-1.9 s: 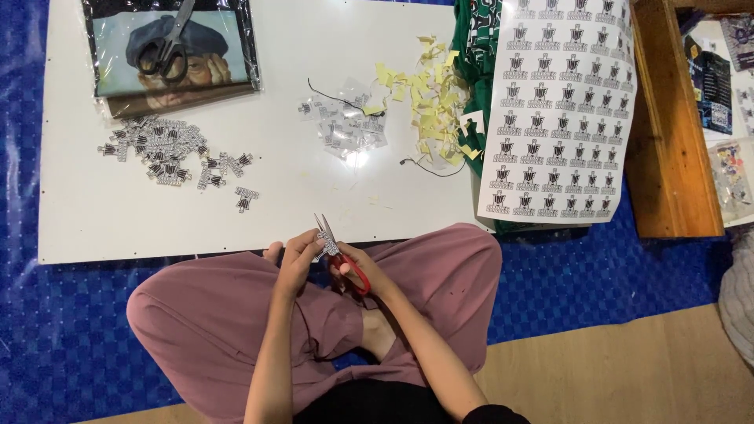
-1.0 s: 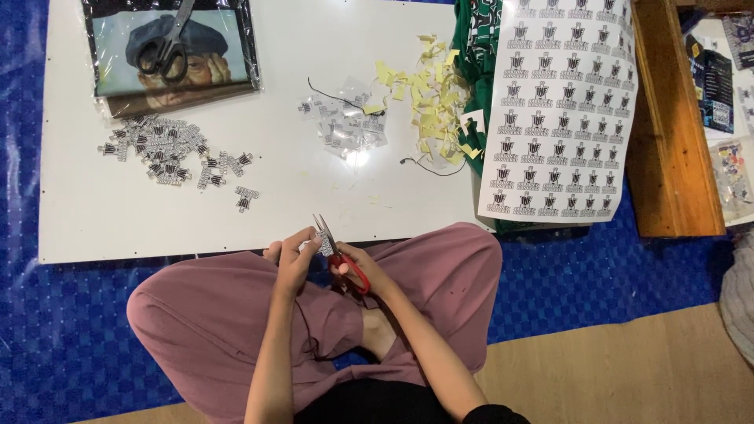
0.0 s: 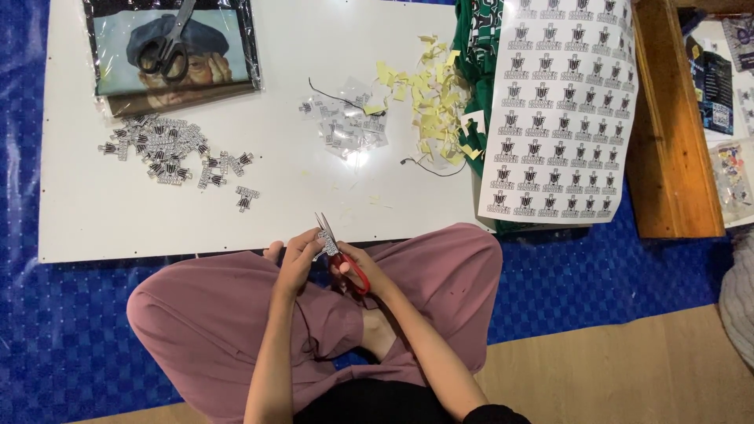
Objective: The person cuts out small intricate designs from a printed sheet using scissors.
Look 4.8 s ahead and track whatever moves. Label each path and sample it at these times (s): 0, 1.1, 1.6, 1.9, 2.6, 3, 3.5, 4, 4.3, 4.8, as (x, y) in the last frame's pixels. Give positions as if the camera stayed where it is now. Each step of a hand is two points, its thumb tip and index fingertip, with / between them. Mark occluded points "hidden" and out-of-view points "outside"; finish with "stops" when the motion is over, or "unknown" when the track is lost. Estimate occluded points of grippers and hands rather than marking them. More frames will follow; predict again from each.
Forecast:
red-handled scissors: (338, 253) (336, 254) (336, 252) (344, 245) (364, 223) (380, 199) (367, 258) (367, 262) stops
small printed logo cutout: (325, 243) (323, 244) (317, 240) (315, 235) (325, 237) (329, 207) (335, 248) (335, 249) stops
left hand: (325, 239)/(322, 254) (326, 239)/(318, 253) (323, 235)/(319, 245) (320, 232)/(316, 235) (334, 236)/(333, 236) (337, 199)/(342, 210) (346, 243)/(348, 246) (346, 245)/(345, 249) stops
right hand: (341, 274)/(327, 264) (347, 267)/(320, 256) (345, 268)/(323, 256) (342, 259)/(329, 244) (338, 234)/(351, 218) (348, 205)/(364, 192) (365, 283)/(344, 258) (363, 292)/(345, 260) (365, 293)/(348, 263) (365, 297)/(348, 265)

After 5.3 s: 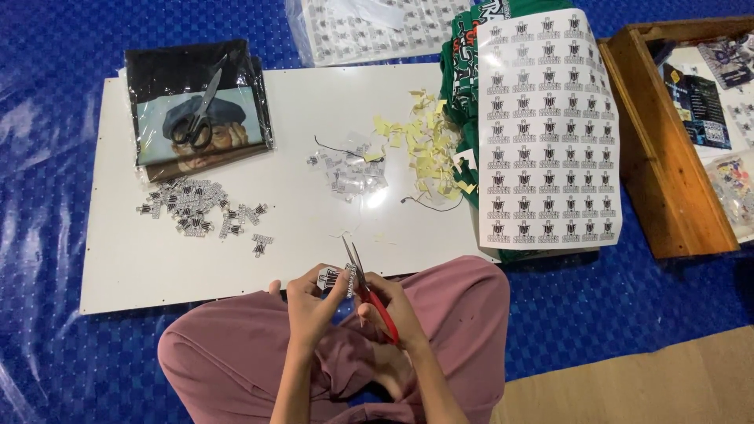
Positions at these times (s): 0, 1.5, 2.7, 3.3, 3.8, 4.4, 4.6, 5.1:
red-handled scissors: (364, 289) (372, 262) (363, 282) (361, 287) stops
small printed logo cutout: (337, 279) (345, 275) (347, 266) (351, 274) stops
left hand: (348, 275)/(348, 279) (346, 265)/(342, 276) (353, 272)/(350, 281) (346, 266)/(343, 292) stops
right hand: (362, 315)/(347, 289) (349, 281)/(358, 260) (351, 298)/(349, 290) (354, 305)/(345, 299) (359, 303)/(343, 291) stops

